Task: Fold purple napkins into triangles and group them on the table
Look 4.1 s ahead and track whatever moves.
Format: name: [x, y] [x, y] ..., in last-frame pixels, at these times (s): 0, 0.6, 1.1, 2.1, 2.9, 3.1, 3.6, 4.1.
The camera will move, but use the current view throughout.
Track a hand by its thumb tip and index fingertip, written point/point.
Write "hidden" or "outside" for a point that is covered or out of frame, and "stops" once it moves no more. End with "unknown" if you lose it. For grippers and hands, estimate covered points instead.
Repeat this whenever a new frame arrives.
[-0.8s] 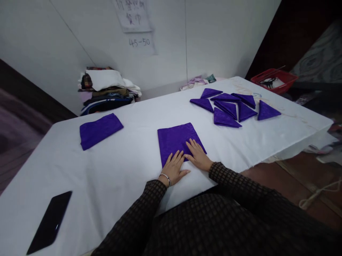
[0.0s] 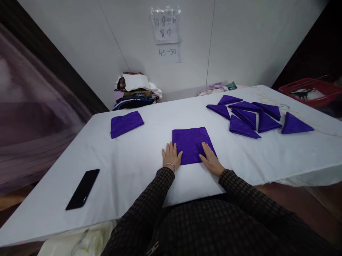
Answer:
left hand: [181, 151]/[175, 144] [187, 153]/[182, 144] stops
right hand: [200, 155]/[201, 142] [198, 158]/[197, 148] [173, 149]/[172, 139] [170, 135]/[172, 128] [189, 131]/[190, 125] [192, 151]/[192, 139] [213, 152]/[210, 143] [219, 158]/[212, 154]

